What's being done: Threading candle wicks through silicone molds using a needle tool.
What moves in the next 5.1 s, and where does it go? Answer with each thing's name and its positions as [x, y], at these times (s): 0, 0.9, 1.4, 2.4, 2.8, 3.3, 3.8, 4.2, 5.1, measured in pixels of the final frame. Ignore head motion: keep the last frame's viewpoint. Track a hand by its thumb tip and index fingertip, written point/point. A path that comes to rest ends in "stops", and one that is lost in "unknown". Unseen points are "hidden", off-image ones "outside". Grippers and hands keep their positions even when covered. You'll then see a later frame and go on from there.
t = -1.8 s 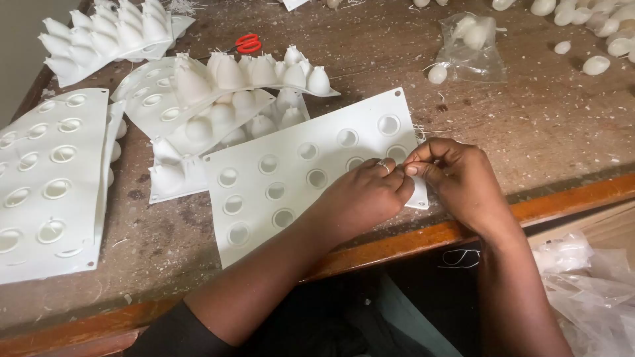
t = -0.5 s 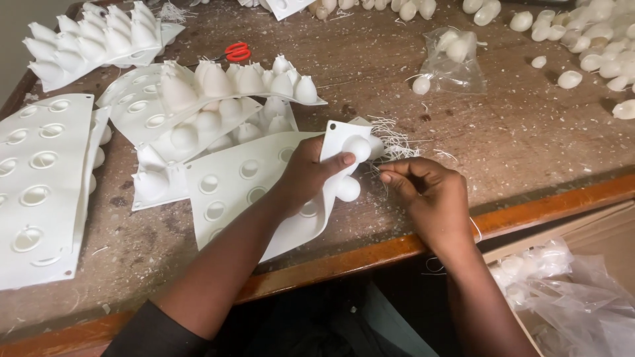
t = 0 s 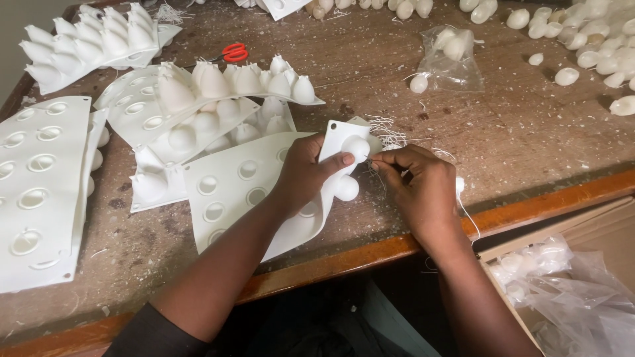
white silicone mold sheet: [273, 193] [281, 188] [279, 187] [290, 187] [290, 186] [294, 191] stops
thin metal needle: [369, 160] hidden hidden hidden [376, 173] [381, 179] [380, 176] [386, 183] [395, 170]
short white wick: [383, 184] hidden hidden [383, 223] [382, 220] [384, 222] [385, 223] [386, 224] hidden
left hand: [352, 158]/[352, 148] [367, 176]/[358, 169] [363, 174]/[362, 166] [363, 193]/[371, 184] [366, 197]/[374, 185] [386, 231]/[378, 213] [386, 221]/[382, 210] [380, 221]/[379, 216] [387, 181]/[387, 158]
right hand: [376, 165]/[377, 163] [389, 164]/[404, 151] [390, 175]/[408, 149] [389, 180]/[379, 173] [381, 176]/[376, 168] [386, 171]/[384, 167] [385, 171]/[383, 168] [393, 162]/[391, 160] [418, 161]/[419, 159]

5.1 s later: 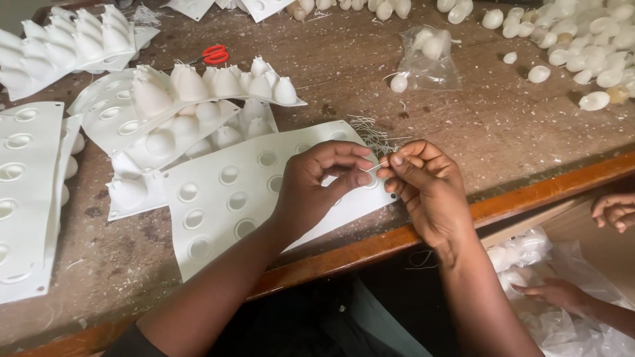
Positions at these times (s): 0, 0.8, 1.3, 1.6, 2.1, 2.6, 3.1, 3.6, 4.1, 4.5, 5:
thin metal needle: [376, 167] [340, 187] [339, 187] [350, 174] [347, 179] [347, 168] [344, 174] [345, 172] [342, 178] [345, 170] [348, 172]
short white wick: hidden hidden hidden [395, 156] [372, 164] [377, 165] [363, 176] [370, 188] [370, 170] [358, 150] [357, 150]
left hand: [368, 178]/[368, 155] [344, 157]/[356, 159] [344, 157]/[355, 159] [358, 167]/[359, 163] [354, 165]/[360, 161] [353, 163]/[358, 162] [355, 164]/[354, 157] [354, 158]/[348, 145] [350, 156]/[345, 151] [351, 159]/[350, 154] [352, 160]/[353, 157]
right hand: [399, 158]/[399, 156] [405, 153]/[399, 151] [401, 161]/[405, 168] [403, 169]/[406, 163] [385, 165]/[392, 161] [405, 167]/[406, 162] [356, 190]/[355, 160] [367, 172]/[360, 165] [375, 155]/[374, 150] [365, 147]/[359, 146] [364, 146]/[355, 151]

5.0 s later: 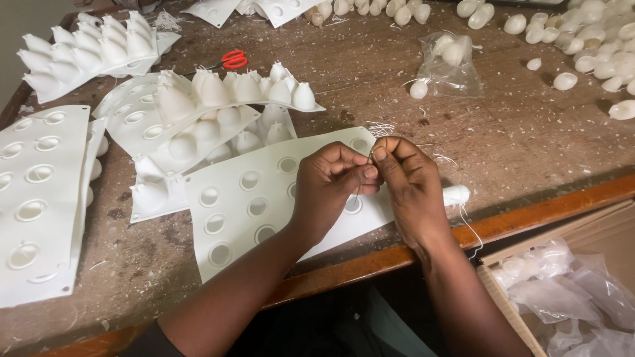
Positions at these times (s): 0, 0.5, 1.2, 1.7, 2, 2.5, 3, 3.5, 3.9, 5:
white silicone mold sheet: [293, 196] [293, 196] [293, 196] [293, 196] [293, 196] [293, 196] [293, 196] [293, 196] [294, 195] [280, 191]
thin metal needle: [362, 178] [364, 179] [363, 181] [368, 189] [362, 196] [366, 198] [355, 210] [360, 207] [420, 132] [354, 191]
short white wick: [372, 157] [372, 158] [373, 158] [371, 158] [358, 160] [359, 151] [370, 165] [360, 168] [405, 184] [372, 244]
left hand: [367, 167]/[368, 163] [369, 167]/[369, 164] [371, 167]/[373, 167] [365, 159]/[367, 151] [351, 150]/[355, 153] [364, 159]/[365, 161] [370, 173]/[376, 180] [351, 162]/[363, 166] [357, 235]/[343, 204] [332, 158]/[336, 163]
right hand: [379, 153]/[370, 158] [378, 155]/[369, 156] [381, 155]/[373, 156] [373, 160]/[365, 167] [364, 168]/[357, 175] [371, 165]/[365, 173] [376, 156]/[374, 154] [363, 173]/[358, 178] [413, 162]/[412, 157] [370, 218]/[368, 221]

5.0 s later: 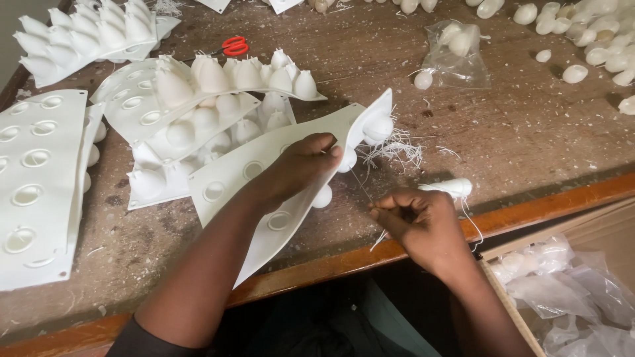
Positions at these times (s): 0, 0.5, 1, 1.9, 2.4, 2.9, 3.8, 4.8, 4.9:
white silicone mold sheet: [286, 183] [290, 179] [285, 179] [293, 178] [295, 172] [292, 177] [291, 181] [292, 186] [292, 186]
thin metal needle: [361, 185] [367, 183] [360, 178] [355, 153] [352, 153] [350, 157] [357, 168] [366, 163] [388, 134]
short white wick: [379, 240] [386, 234] [371, 220] [356, 203] [356, 206] [358, 210] hidden [359, 178] [367, 162]
left hand: [340, 151]/[343, 156] [336, 173]/[343, 150] [326, 182]/[351, 158] [335, 177]/[346, 177] [331, 184]/[346, 184] [338, 190]/[353, 188] [339, 209]/[346, 202] [336, 214]/[351, 206] [337, 214]/[349, 208]
right hand: [377, 213]/[376, 217] [386, 206]/[382, 206] [370, 187]/[366, 182] [366, 180]/[365, 177] [423, 164]/[414, 156] [360, 169]/[355, 160] [362, 157]/[361, 159] [382, 135]/[378, 139] [395, 124]/[392, 128]

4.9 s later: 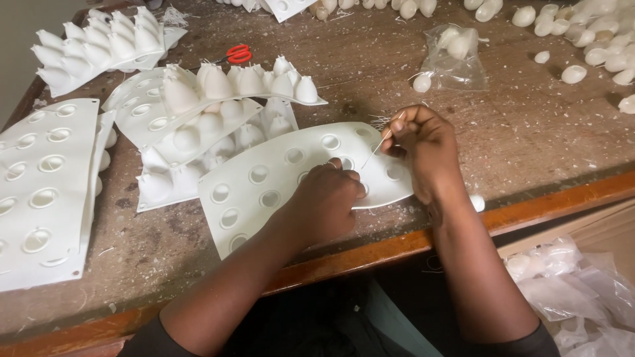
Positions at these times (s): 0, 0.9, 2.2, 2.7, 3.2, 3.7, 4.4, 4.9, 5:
thin metal needle: [389, 132] [364, 145] [354, 160] [349, 153] [418, 161] hidden hidden hidden hidden
short white wick: hidden hidden [461, 173] [448, 167] [437, 159] [460, 173] [404, 184] [394, 179] [389, 175]
left hand: [340, 212]/[351, 205] [348, 143]/[350, 134] [359, 161]/[363, 166] [347, 154]/[360, 161] [437, 175]/[431, 172] [448, 132]/[450, 133] [395, 183]/[388, 180] [386, 178]/[387, 180] [384, 174]/[388, 175]
right hand: [396, 122]/[392, 127] [389, 159]/[377, 151] [490, 149]/[488, 148] [460, 169]/[464, 167] [445, 171]/[446, 167] [482, 167]/[476, 174] [421, 194]/[416, 195] [391, 177]/[392, 173] [396, 173]/[395, 175]

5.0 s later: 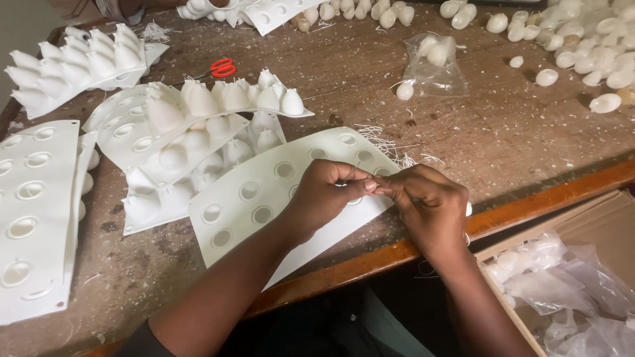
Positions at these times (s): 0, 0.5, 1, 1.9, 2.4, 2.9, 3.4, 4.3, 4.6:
thin metal needle: hidden hidden hidden [371, 178] [371, 178] [370, 179] [372, 179] [365, 202] [363, 204]
short white wick: [378, 184] [380, 185] [345, 161] [374, 173] [374, 173] [373, 174] [375, 174] [374, 174] [359, 175]
left hand: [373, 184]/[377, 185] [373, 186]/[373, 188] [367, 190]/[369, 185] [370, 186]/[383, 197] [373, 185]/[385, 196] [373, 184]/[386, 196] [373, 187]/[386, 199] [365, 177]/[373, 167] [365, 180]/[369, 170]
right hand: [385, 182]/[384, 185] [388, 180]/[386, 181] [389, 186]/[384, 183] [380, 174]/[378, 171] [379, 174]/[377, 171] [381, 174]/[378, 170] [382, 174]/[378, 169] [374, 180]/[369, 180] [371, 182]/[368, 182]

